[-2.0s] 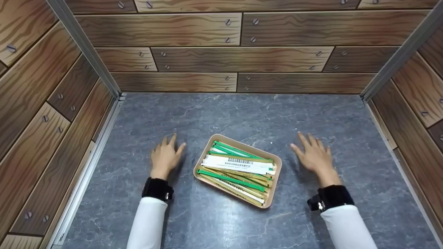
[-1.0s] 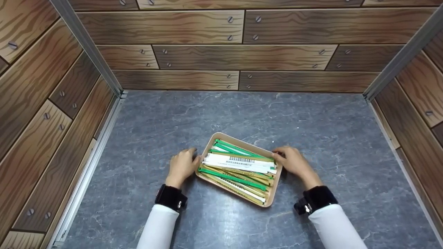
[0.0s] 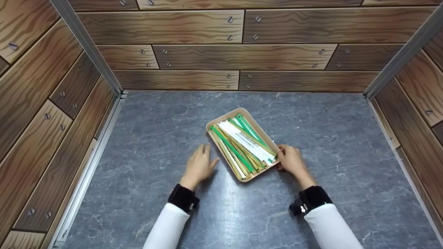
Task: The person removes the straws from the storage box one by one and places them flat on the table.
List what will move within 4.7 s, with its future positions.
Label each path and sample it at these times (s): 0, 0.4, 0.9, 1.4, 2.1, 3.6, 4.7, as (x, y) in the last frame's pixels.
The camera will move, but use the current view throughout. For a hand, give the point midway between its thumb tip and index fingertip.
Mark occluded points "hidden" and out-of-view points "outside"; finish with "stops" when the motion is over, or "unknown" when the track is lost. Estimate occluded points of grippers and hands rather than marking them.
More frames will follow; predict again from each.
tan storage tray: (244, 145) (242, 143) (235, 148) (239, 153) stops
white paper-wrapped straw: hidden hidden hidden hidden (242, 151) (244, 149) (323, 147)
right hand: (281, 152) (278, 151) (267, 163) (262, 163) (252, 158) (255, 154) (326, 151)

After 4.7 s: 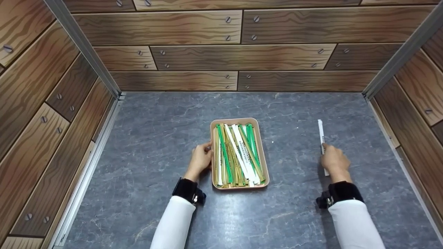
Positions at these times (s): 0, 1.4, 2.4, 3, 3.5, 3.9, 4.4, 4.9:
white paper-wrapped straw: (245, 154) (244, 152) (244, 153) (260, 145) (302, 144) (315, 147) (320, 148) (320, 147)
right hand: (325, 151) (252, 162) (254, 161) (269, 153) (308, 151) (318, 159) (326, 159) (287, 151)

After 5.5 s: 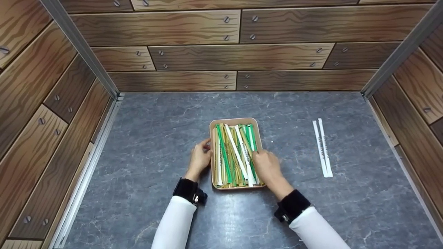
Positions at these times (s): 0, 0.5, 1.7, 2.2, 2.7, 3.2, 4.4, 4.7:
gold paper-wrapped straw: (251, 153) (250, 151) (254, 150) (283, 139) (307, 146) (311, 146) stops
right hand: (262, 159) (260, 164) (260, 158) (287, 145) (311, 150) (315, 152) (252, 160) (253, 161)

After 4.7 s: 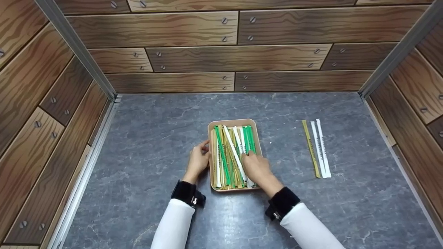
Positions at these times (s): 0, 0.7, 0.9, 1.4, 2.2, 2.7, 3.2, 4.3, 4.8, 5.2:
white paper-wrapped straw: (242, 154) (240, 154) (241, 154) (241, 151) (295, 142) (316, 146) stops
right hand: (252, 162) (250, 161) (251, 161) (251, 158) (302, 151) (321, 154) (321, 156) (249, 163) stops

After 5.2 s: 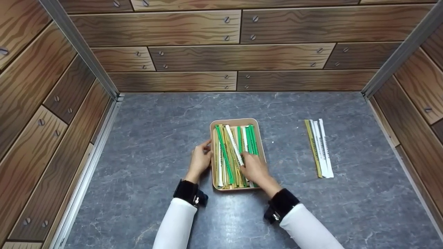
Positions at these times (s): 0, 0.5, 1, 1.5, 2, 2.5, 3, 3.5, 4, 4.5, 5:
white paper-wrapped straw: (237, 153) (245, 147) (280, 142) (303, 148) (309, 148) stops
gold paper-wrapped straw: hidden (235, 155) (235, 155) (235, 155) (235, 155) (235, 155) (235, 155) (235, 155) (235, 154) (237, 154) (260, 144)
right hand: (248, 162) (256, 158) (289, 154) (311, 158) (315, 158) (316, 158) (277, 156) (245, 167) (242, 166) (246, 164) (268, 157)

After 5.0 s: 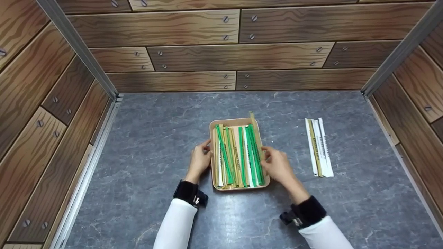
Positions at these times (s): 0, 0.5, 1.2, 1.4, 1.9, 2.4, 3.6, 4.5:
gold paper-wrapped straw: (260, 143) (294, 144) (307, 147) stops
right hand: (268, 157) (299, 157) (311, 159) (312, 160) (291, 154) (255, 163) (253, 165) (263, 157)

